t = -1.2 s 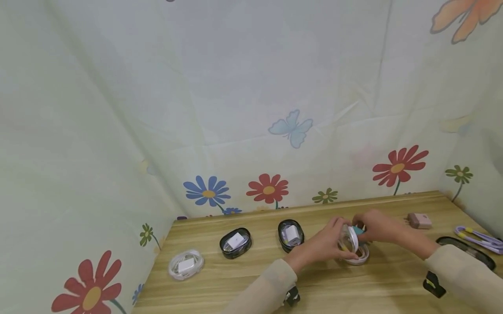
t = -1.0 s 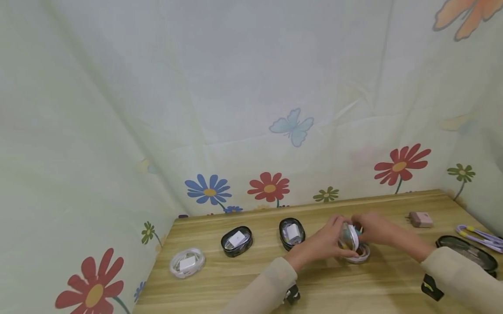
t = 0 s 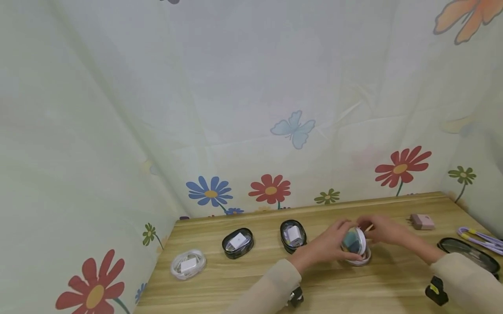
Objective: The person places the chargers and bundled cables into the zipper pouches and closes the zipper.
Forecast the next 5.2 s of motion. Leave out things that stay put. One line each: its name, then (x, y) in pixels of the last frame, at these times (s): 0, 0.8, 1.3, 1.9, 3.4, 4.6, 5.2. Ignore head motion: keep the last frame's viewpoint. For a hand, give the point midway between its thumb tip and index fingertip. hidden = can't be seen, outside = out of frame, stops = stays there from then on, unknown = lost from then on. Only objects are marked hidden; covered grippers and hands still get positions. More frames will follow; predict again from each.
clear zipper pouch with white trim: (356, 246) (357, 249) (359, 249) (355, 235) (357, 235) (357, 239) (351, 237)
left hand: (353, 239) (353, 240) (347, 243) (348, 236) (351, 235) (347, 239) (342, 232)
right hand: (350, 230) (364, 227) (364, 229) (362, 240) (360, 240) (355, 224) (359, 234)

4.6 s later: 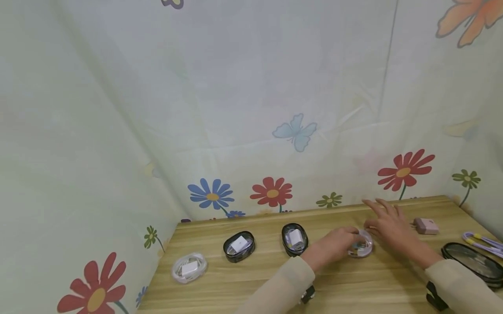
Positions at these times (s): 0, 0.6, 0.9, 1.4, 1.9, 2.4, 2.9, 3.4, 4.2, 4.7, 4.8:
clear zipper pouch with white trim: (359, 242) (353, 241) (349, 238) (346, 239) (347, 241) (347, 238) (349, 244) (349, 243) (345, 240) (342, 237) (340, 236)
right hand: (358, 228) (362, 238) (359, 245) (355, 249) (353, 232) (354, 232) (358, 245) (358, 239) (357, 239) (352, 235) (353, 237)

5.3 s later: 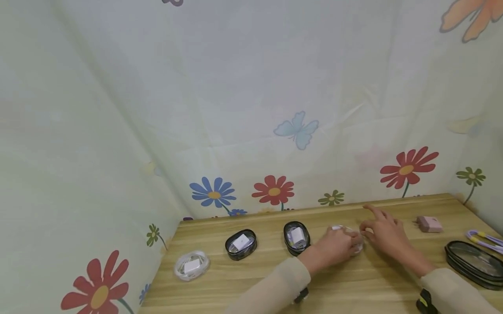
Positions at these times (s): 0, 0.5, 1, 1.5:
right hand: (353, 230) (355, 234) (356, 242) (353, 242)

